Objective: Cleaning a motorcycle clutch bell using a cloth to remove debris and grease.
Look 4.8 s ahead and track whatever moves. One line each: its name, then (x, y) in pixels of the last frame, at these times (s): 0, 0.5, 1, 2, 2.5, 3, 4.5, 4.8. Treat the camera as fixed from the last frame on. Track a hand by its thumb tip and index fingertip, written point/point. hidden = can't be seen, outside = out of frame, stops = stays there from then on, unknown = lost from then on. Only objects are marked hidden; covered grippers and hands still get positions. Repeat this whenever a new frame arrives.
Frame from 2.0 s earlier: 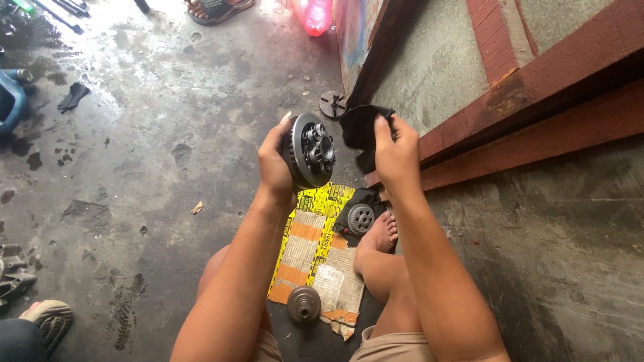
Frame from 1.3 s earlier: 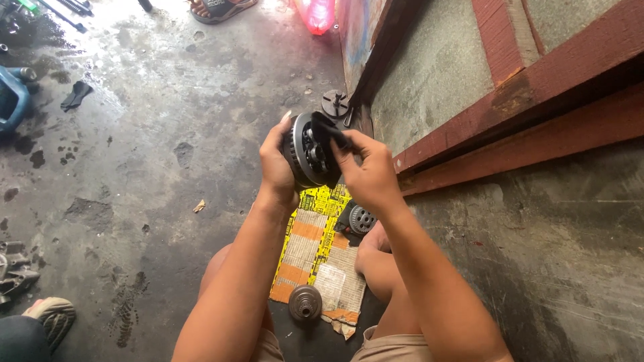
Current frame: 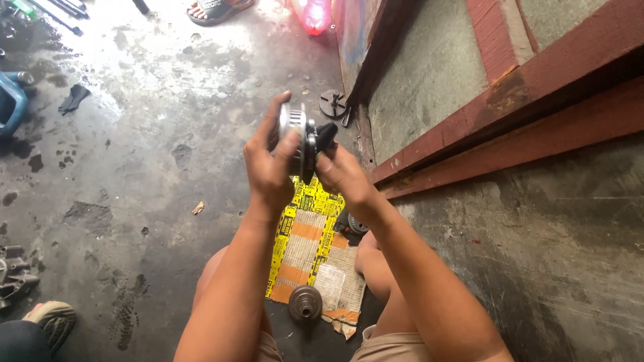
black cleaning cloth: (325, 139) (319, 135) (326, 136) (330, 135) (341, 128) (325, 133) (356, 120) (332, 127)
left hand: (303, 134)/(293, 90) (274, 118)/(289, 108) (280, 117)/(297, 106) (277, 116)/(315, 123) (314, 123)/(304, 96) (270, 116)/(318, 120) (252, 111)/(306, 105) (270, 114)/(307, 113)
right hand: (316, 152)/(301, 151) (304, 155)/(301, 155) (328, 139)/(324, 170) (312, 151)/(317, 154) (330, 125)/(320, 147) (329, 140)/(318, 158) (363, 128)/(345, 137) (328, 144)/(317, 151)

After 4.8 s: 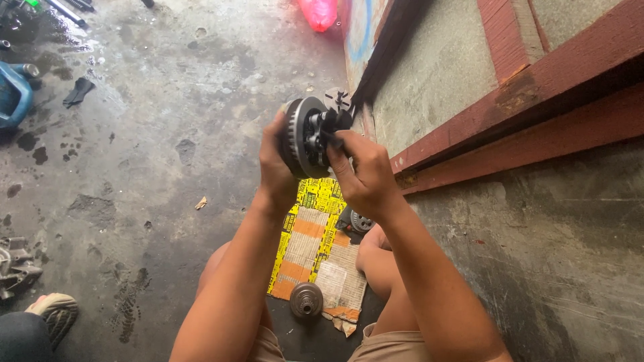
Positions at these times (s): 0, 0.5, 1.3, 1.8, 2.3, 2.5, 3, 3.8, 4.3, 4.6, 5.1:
ribbed metal clutch hub: (305, 138) (296, 134) (293, 142) (319, 148) (314, 146) (308, 152) (333, 137) (331, 143) (326, 144) (329, 143) (333, 137)
black cleaning cloth: (337, 126) (325, 141) (322, 140) (346, 127) (344, 133) (334, 133) (362, 134) (361, 139) (356, 136) (359, 139) (362, 135)
left hand: (275, 112)/(312, 111) (306, 144)/(282, 82) (261, 116)/(291, 115) (290, 117)/(322, 134) (291, 119)/(319, 115) (276, 121)/(315, 125) (343, 134)/(308, 103) (315, 125)/(314, 138) (288, 113)/(320, 144) (299, 108)/(319, 144) (340, 135)/(314, 102)
right hand: (333, 143)/(321, 149) (341, 138)/(312, 154) (312, 154)/(307, 152) (333, 128)/(325, 145) (342, 129)/(327, 153) (324, 138)/(318, 155) (360, 116)/(343, 140) (374, 109)/(343, 126) (364, 130)/(342, 140) (379, 118)/(347, 130) (378, 125)/(346, 132)

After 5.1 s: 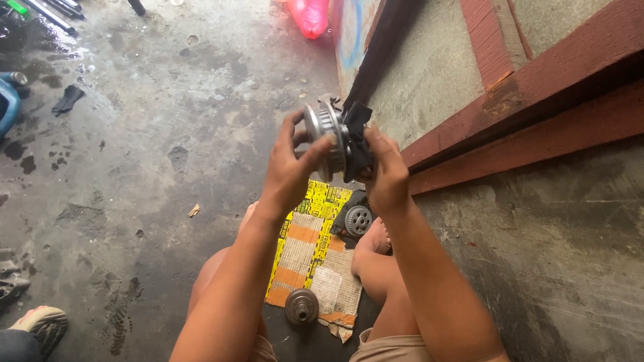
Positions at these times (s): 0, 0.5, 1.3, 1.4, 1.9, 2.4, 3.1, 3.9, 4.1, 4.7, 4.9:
ribbed metal clutch hub: (327, 141) (321, 146) (310, 150) (317, 144) (313, 148) (319, 140) (318, 144) (302, 140) (300, 138) (287, 140) (289, 140)
black cleaning cloth: (356, 139) (350, 141) (341, 141) (347, 140) (343, 141) (348, 136) (350, 140) (372, 125) (360, 123) (316, 148) (321, 155)
left hand: (334, 139)/(308, 107) (286, 116)/(316, 148) (270, 113)/(310, 166) (279, 117)/(313, 142) (281, 108)/(308, 133) (290, 112)/(293, 93) (282, 112)/(317, 152) (257, 112)/(300, 107) (256, 115)/(293, 105) (281, 133)/(285, 93) (308, 163)/(276, 88)
right hand: (371, 129)/(340, 135) (365, 128)/(333, 139) (351, 141)/(329, 154) (359, 124)/(324, 132) (350, 137)/(327, 147) (373, 130)/(339, 134) (373, 134)/(341, 131) (391, 112)/(363, 115) (367, 127)/(347, 124) (321, 157)/(292, 144) (347, 146)/(301, 144)

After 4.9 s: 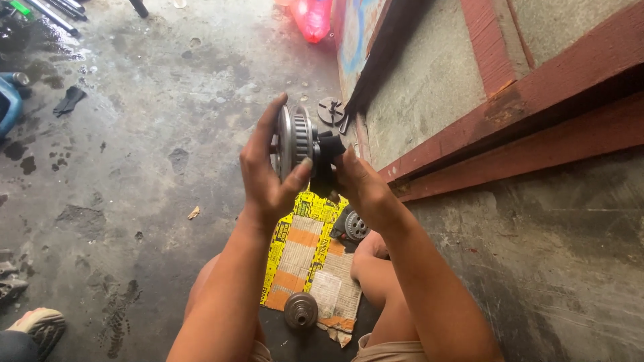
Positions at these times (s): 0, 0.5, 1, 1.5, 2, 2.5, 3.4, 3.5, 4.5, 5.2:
ribbed metal clutch hub: (295, 144) (289, 145) (297, 158) (309, 160) (302, 152) (300, 150) (298, 147) (295, 148) (307, 158) (307, 154)
black cleaning cloth: (326, 159) (320, 152) (319, 152) (345, 149) (340, 142) (327, 143) (353, 129) (338, 143) (355, 154) (351, 145)
left hand: (314, 168)/(283, 93) (278, 140)/(292, 111) (267, 121)/(298, 135) (284, 124)/(315, 138) (267, 119)/(305, 121) (283, 134)/(313, 132) (259, 116)/(300, 124) (255, 119)/(295, 122) (267, 129)/(299, 127) (270, 128)/(294, 125)
right hand: (352, 151)/(306, 148) (329, 163)/(304, 161) (310, 170)/(305, 158) (347, 128)/(327, 148) (352, 143)/(339, 124) (330, 154)/(334, 115) (348, 138)/(352, 109) (335, 148)/(335, 118) (376, 145)/(368, 120) (368, 139)/(361, 116)

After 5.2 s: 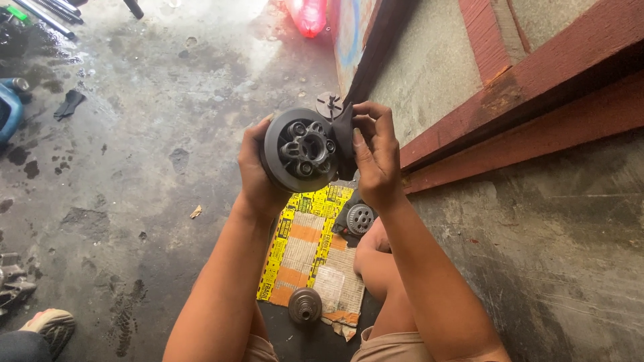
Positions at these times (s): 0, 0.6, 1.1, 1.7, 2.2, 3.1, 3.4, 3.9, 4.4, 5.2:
ribbed metal clutch hub: (301, 150) (303, 152) (289, 142) (294, 136) (292, 143) (277, 133) (282, 133) (294, 140) (308, 151) (316, 212)
black cleaning cloth: (344, 139) (343, 135) (327, 161) (295, 156) (337, 134) (299, 141) (299, 134) (314, 143) (338, 149) (324, 208)
left hand: (262, 125)/(287, 121) (262, 126)/(296, 119) (244, 122)/(282, 113) (283, 129)/(303, 150) (250, 126)/(284, 120) (244, 123)/(283, 112) (256, 123)/(293, 114) (284, 117)/(270, 127) (313, 126)/(302, 142) (310, 137)/(307, 136)
right hand: (361, 132)/(353, 109) (363, 133)/(352, 109) (335, 155)/(327, 138) (307, 174)/(303, 147) (345, 142)/(345, 114) (290, 166)/(289, 144) (292, 164)/(284, 137) (297, 154)/(314, 127) (315, 155)/(341, 124) (323, 222)/(322, 206)

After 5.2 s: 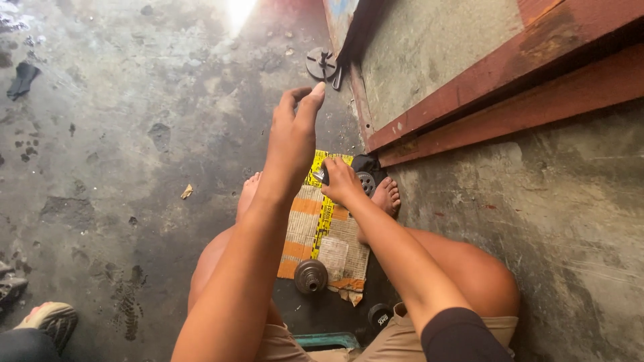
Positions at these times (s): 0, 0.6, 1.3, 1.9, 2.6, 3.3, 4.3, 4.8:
ribbed metal clutch hub: (322, 176) hidden hidden hidden hidden (341, 195) stops
black cleaning cloth: (326, 172) hidden hidden hidden hidden hidden (419, 100) (337, 76)
gray spoked clutch plate: (364, 184) (364, 184) (364, 184) hidden hidden (355, 134) (410, 82) (373, 67)
left hand: (321, 87)/(312, 89) (340, 106)/(321, 99) (356, 96)/(336, 88) (371, 103)/(347, 95) (374, 109)/(349, 100) (358, 80)/(331, 79) (316, 62)/(339, 36) (288, 63)/(321, 37)
right hand: (326, 187)/(324, 169) (318, 187)/(319, 172) (340, 190)/(340, 175) (352, 188)/(365, 171) (363, 179)/(364, 175) (376, 123)/(358, 121) (452, 63)/(417, 84) (337, 100)/(338, 80)

